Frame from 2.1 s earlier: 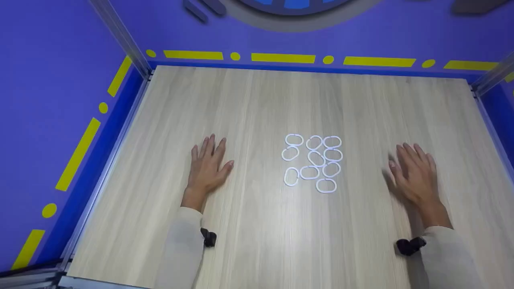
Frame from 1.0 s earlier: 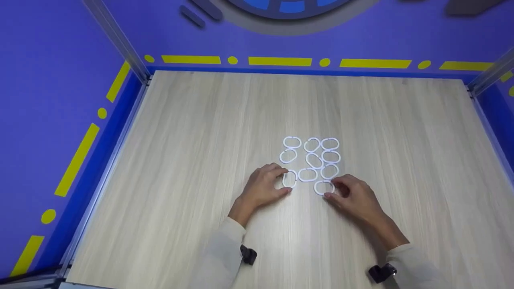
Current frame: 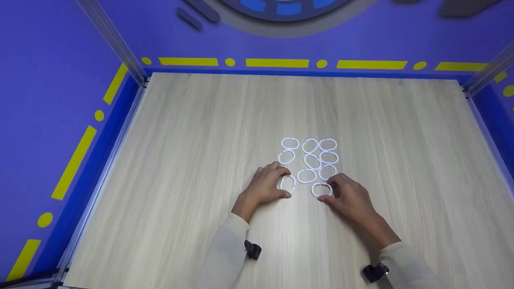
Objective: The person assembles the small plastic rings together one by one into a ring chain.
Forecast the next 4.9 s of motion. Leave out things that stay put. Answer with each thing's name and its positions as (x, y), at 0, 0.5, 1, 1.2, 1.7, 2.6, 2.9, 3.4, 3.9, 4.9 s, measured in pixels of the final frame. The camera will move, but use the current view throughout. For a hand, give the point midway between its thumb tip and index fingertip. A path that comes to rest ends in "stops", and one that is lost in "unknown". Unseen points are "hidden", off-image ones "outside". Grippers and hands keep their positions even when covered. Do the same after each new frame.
white plastic ring: (288, 184) (288, 184) (287, 182) (288, 183) (294, 188) (288, 194) (287, 199) (283, 202) stops
white plastic ring: (321, 189) (320, 190) (313, 191) (312, 190) (307, 190) (304, 186) (301, 189) (299, 191) stops
right hand: (326, 194) (324, 194) (320, 190) (319, 189) (313, 187) (313, 189) (311, 194) (308, 198) (318, 190) (333, 176)

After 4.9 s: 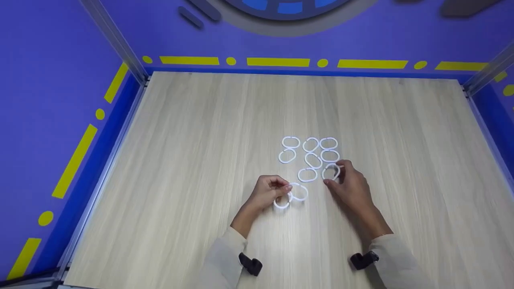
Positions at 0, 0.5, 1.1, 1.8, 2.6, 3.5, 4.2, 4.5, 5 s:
white plastic ring: (298, 192) (298, 192) (297, 193) (298, 194) (288, 193) (290, 203) stops
white plastic ring: (331, 172) (332, 172) (321, 179) (308, 184) (305, 191) (300, 193) stops
left hand: (293, 191) (293, 191) (293, 191) (294, 191) (281, 191) (299, 192) stops
right hand: (334, 175) (336, 173) (327, 180) (312, 185) (312, 191) (308, 196) (313, 178) (310, 179) (312, 174)

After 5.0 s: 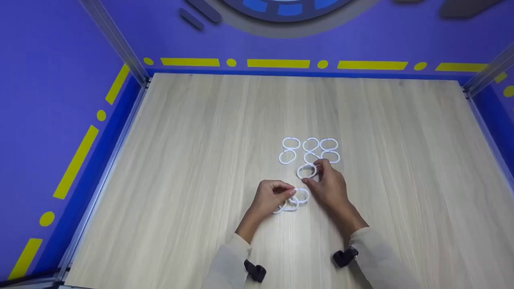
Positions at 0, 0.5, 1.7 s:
white plastic ring: (307, 171) (301, 161) (301, 163)
right hand: (312, 175) (317, 170) (303, 166)

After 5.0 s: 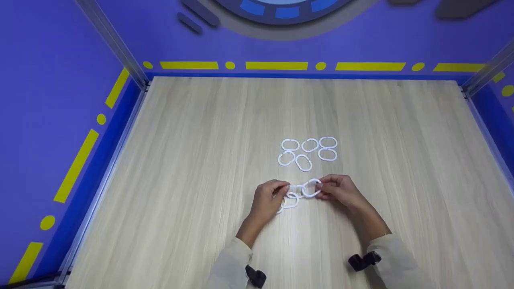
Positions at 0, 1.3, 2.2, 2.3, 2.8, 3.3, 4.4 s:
white plastic ring: (278, 207) (266, 199) (261, 197) (258, 197) (247, 194) stops
white plastic ring: (312, 188) (312, 185) (307, 189) (304, 188) (292, 187) stops
white plastic ring: (328, 155) (328, 155) (328, 155) (328, 155) (328, 155) (324, 153) (300, 176)
left hand: (292, 189) (313, 188) (306, 192) (303, 192) (292, 190) stops
right hand: (320, 189) (320, 187) (317, 190) (320, 186) (335, 156) (334, 156) (299, 175)

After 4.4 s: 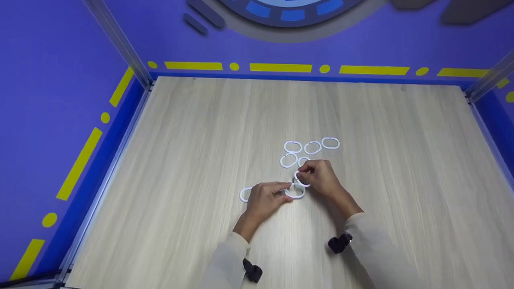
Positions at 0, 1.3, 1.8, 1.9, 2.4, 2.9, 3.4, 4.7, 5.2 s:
white plastic ring: (295, 191) (288, 187) stops
white plastic ring: (304, 163) (304, 163) (304, 163) (304, 163) (304, 163) (304, 163) (304, 163) (308, 163) (314, 170)
left hand: (295, 194) (289, 190) (286, 189) (285, 189) (298, 186) stops
right hand: (301, 177) (315, 186) (306, 193) (307, 195) (307, 197) (308, 195) (309, 186) (316, 166) (319, 166)

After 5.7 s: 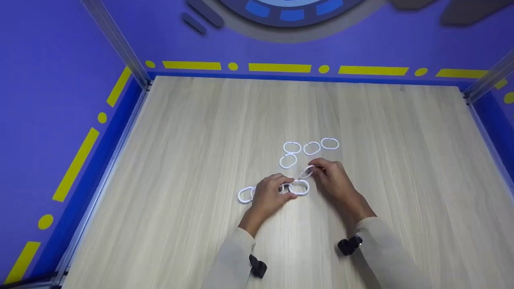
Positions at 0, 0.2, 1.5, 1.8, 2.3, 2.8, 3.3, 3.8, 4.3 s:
white plastic ring: (307, 172) (307, 174) (312, 185) stops
white plastic ring: (330, 144) (330, 144) (330, 144) (330, 144) (330, 144) (330, 144) (330, 143) (332, 147) (333, 159)
left hand: (298, 191) (298, 191) (294, 188) (295, 188) (309, 188) stops
right hand: (313, 170) (311, 171) (320, 184) (321, 184) (320, 186) (325, 177) (337, 147) (336, 151) (344, 153)

